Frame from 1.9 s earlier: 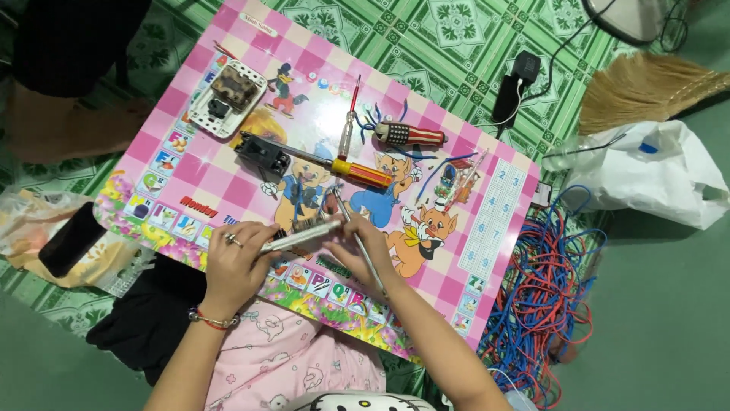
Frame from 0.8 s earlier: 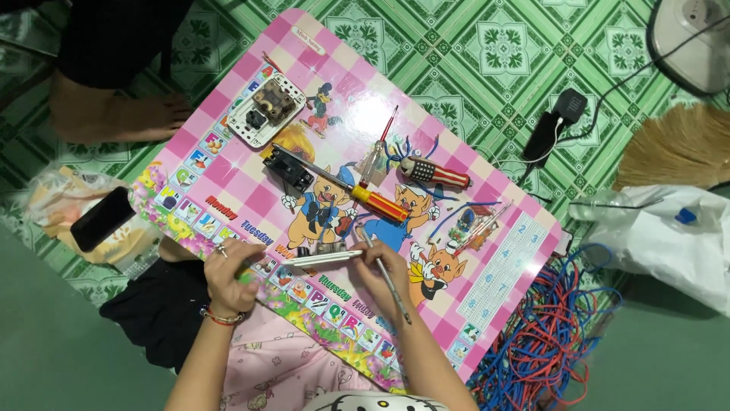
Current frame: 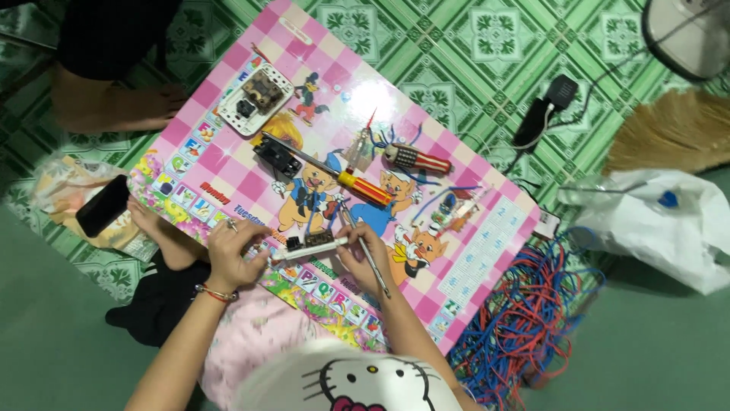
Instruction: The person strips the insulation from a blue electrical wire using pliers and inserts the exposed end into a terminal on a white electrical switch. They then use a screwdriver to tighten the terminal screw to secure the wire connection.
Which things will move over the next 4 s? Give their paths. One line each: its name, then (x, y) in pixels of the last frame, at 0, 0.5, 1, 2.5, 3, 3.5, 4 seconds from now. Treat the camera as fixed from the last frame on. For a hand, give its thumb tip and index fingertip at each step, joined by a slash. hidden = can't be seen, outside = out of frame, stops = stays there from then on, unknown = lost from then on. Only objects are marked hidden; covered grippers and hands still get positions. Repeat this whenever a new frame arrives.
white electrical switch: (309, 245) (311, 246) (319, 241) (332, 219) (333, 216) (342, 209) (333, 211)
bare metal screwdriver shaft: (366, 251) (366, 252) (368, 253) (369, 239) (367, 238) (367, 235) (364, 230)
left hand: (267, 251)/(268, 233) (372, 182)/(374, 179) (382, 175)/(389, 175) (353, 192)/(355, 189) (345, 191)/(348, 190) (339, 201)/(341, 198) (339, 203)/(343, 201)
right hand: (337, 250)/(350, 248) (333, 250)/(348, 246) (336, 247)/(348, 246) (339, 226)/(359, 233) (339, 225)/(358, 233) (342, 219)/(358, 230) (340, 217)/(355, 230)

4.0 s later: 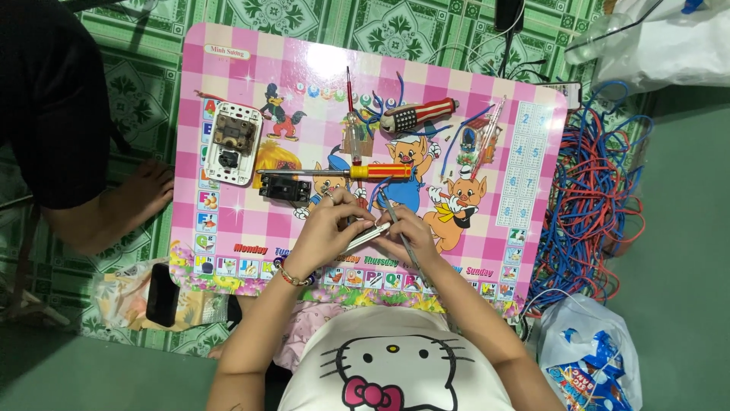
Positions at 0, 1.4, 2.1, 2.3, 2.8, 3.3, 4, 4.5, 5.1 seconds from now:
bare metal screwdriver shaft: (403, 236) (405, 239) (447, 221) (442, 220) (434, 227) (426, 233) (406, 236) (407, 246) (441, 217)
left hand: (368, 225)/(370, 222) (359, 239)/(370, 223) (358, 233)/(372, 222) (358, 232)/(373, 222) (356, 233)/(372, 222) (356, 232)/(372, 221) (376, 234)/(373, 225) stops
right hand: (375, 236)/(394, 240) (376, 239)/(393, 241) (414, 217)/(402, 224) (409, 217)/(402, 226) (396, 218)/(397, 228) (386, 221)/(391, 230) (369, 232)/(380, 230) (369, 234)/(377, 232) (400, 223)/(396, 219)

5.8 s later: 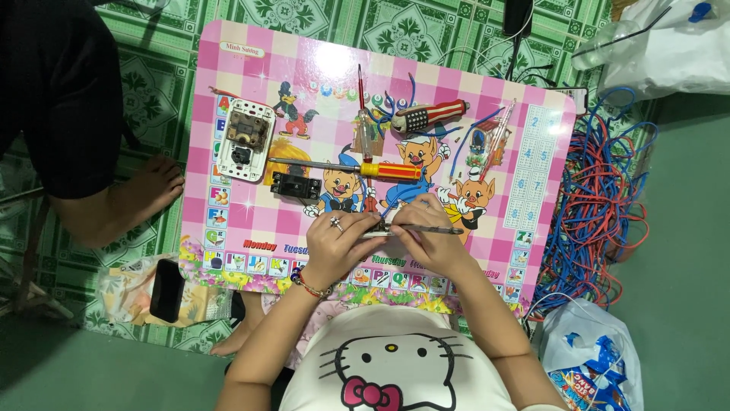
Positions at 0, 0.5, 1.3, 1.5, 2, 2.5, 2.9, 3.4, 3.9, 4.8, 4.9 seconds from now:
bare metal screwdriver shaft: (425, 228) (424, 230) (437, 227) (440, 233) (435, 237) (423, 240) (417, 235) (421, 242) (419, 247) (434, 245) (431, 247)
right hand: (391, 227)/(390, 225) (387, 229)/(392, 227) (395, 223)/(398, 225) (398, 227)/(398, 225) (396, 230)/(397, 229) (388, 231)/(393, 231) (378, 232)/(391, 226) (401, 236)/(395, 232) (391, 233)/(401, 237) (410, 238)/(412, 239) (407, 241)/(410, 240)

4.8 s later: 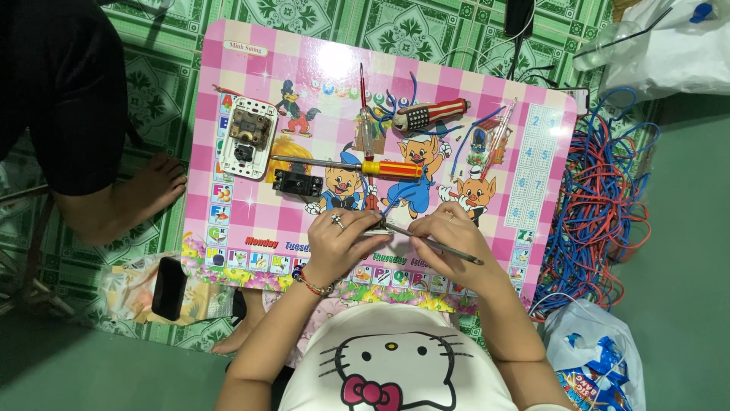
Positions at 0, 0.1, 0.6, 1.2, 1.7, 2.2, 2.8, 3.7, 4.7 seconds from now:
bare metal screwdriver shaft: (433, 243) (431, 246) (411, 261) (437, 236) (431, 242) (426, 242) (425, 245) (430, 241) (424, 245)
right hand: (409, 237)/(412, 237) (407, 239)/(410, 239) (391, 261)/(400, 254) (412, 236)/(414, 231) (406, 239)/(412, 240) (402, 238)/(407, 238) (397, 241)/(400, 235) (410, 234)/(405, 233) (405, 237)/(401, 236)

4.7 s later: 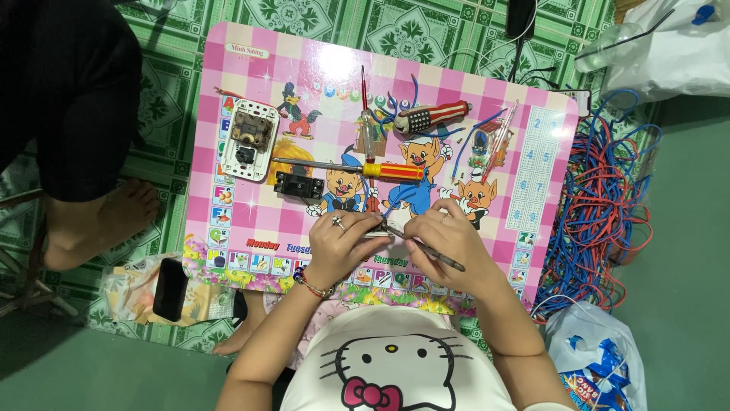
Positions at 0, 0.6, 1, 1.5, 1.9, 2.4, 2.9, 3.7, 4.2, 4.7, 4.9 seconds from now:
white electrical switch: (378, 232) (378, 231) (379, 232) (379, 232) (379, 231) (377, 228) (381, 221) (387, 209) (386, 204) stops
bare metal screwdriver shaft: (424, 247) (418, 242) (428, 238) (426, 247) (428, 244) (415, 247) (399, 240) (477, 184) (459, 232) (443, 245) (444, 246)
short blue wire: (389, 210) (389, 210) (392, 209) (392, 210) (391, 210) (394, 204) (398, 196) (404, 181) (404, 173) stops
left hand: (388, 237)/(380, 219) (387, 236)/(381, 220) (388, 236)/(381, 221) (389, 236)/(382, 221) (389, 236)/(381, 219) (390, 232)/(383, 218) (397, 255)/(390, 248) (393, 220)/(392, 201) (392, 212)/(390, 196) stops
right hand: (406, 238)/(402, 238) (395, 236)/(404, 238) (405, 235)/(407, 234) (403, 240)/(403, 240) (406, 239)/(406, 237) (392, 235)/(401, 237) (382, 230)/(408, 248) (466, 183)/(448, 186) (441, 230)/(436, 222) (420, 243)/(425, 229) (417, 243)/(424, 228)

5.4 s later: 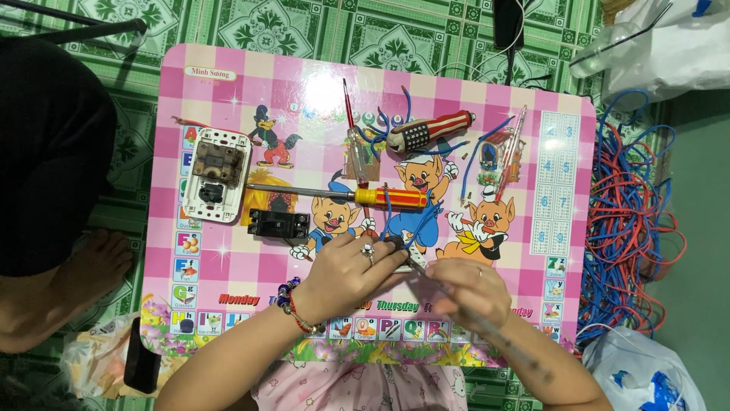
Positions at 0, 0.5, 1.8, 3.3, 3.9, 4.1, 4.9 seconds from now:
white electrical switch: (401, 258) (391, 250) (404, 261) (404, 276) (407, 282) stops
bare metal screwdriver shaft: (479, 320) (492, 296) (482, 281) (502, 301) (490, 288) (491, 292) (492, 312)
short blue wire: (421, 223) (407, 208) (418, 224) (429, 249) stops
left hand: (406, 269)/(403, 254) (398, 264)/(388, 248) (405, 273)/(402, 255) (407, 279)/(424, 264) (407, 282)/(420, 268) (406, 285)/(412, 271) (412, 282)/(406, 277)
right hand: (433, 307)/(449, 294) (468, 297)/(463, 280) (467, 269)/(471, 269) (461, 295)/(443, 284) (440, 290)/(444, 271) (436, 292)/(453, 278) (446, 310)/(452, 300)

